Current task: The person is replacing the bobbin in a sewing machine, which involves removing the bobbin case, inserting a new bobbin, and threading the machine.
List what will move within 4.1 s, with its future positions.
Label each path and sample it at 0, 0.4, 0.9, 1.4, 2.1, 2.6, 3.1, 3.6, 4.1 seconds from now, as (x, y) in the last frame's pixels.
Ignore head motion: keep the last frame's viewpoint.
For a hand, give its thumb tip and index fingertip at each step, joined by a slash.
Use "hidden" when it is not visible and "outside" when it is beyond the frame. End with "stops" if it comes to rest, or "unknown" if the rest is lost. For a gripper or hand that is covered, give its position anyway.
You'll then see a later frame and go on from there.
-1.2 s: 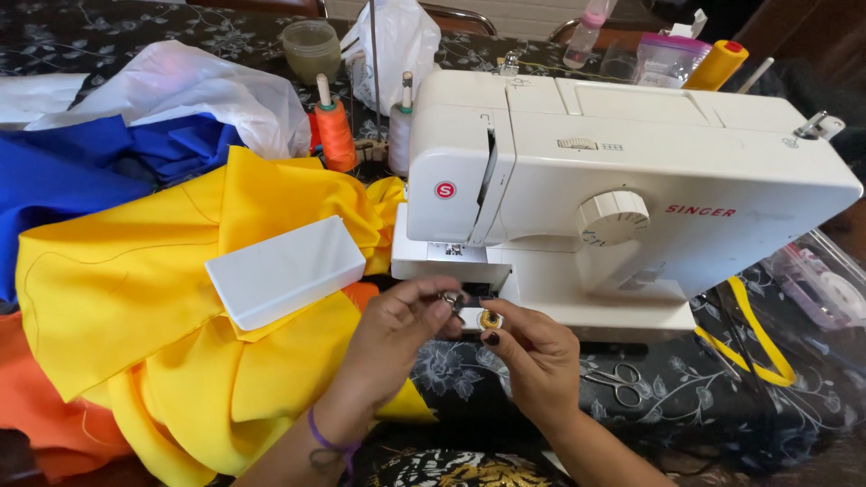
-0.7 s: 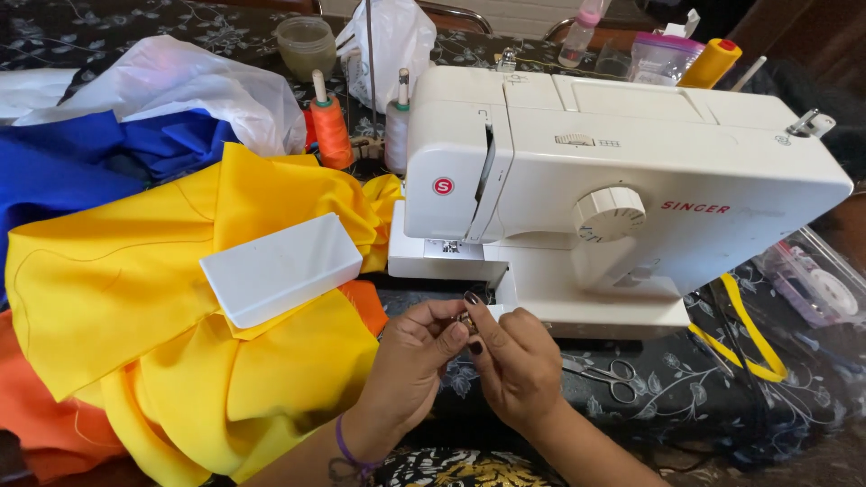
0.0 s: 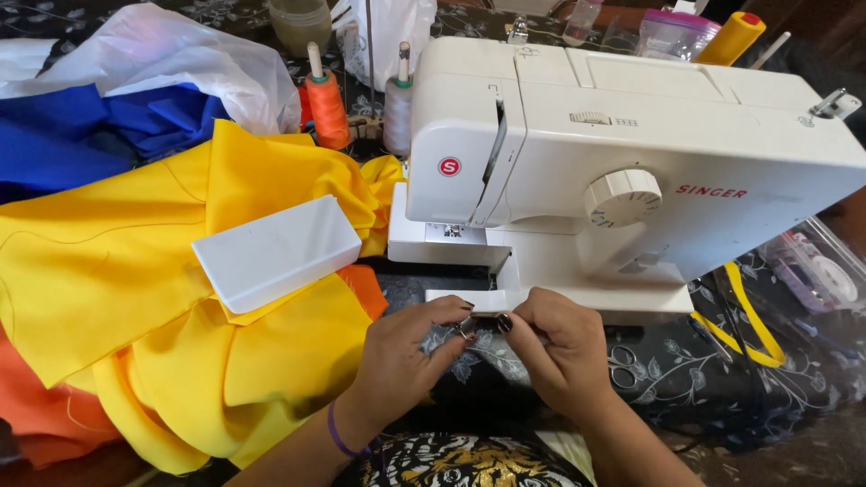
metal bobbin case: (467, 326) (458, 321) (449, 319) (458, 328) (434, 309) (455, 323) (468, 320) stops
left hand: (469, 339)/(467, 313) (462, 331)/(458, 306) (453, 339)/(448, 310) (466, 343)/(454, 322) (446, 318)/(429, 305) (449, 324)/(453, 324) (457, 329)/(463, 323) (458, 324)/(461, 321) (463, 328)/(468, 322)
right hand: (508, 318)/(517, 343) (504, 390)/(509, 409) (523, 403)/(541, 428) (534, 385)/(556, 418) (454, 420)/(463, 394) (475, 333)/(466, 323) (485, 332)/(473, 330) (477, 328)/(475, 320) (486, 328)/(477, 328)

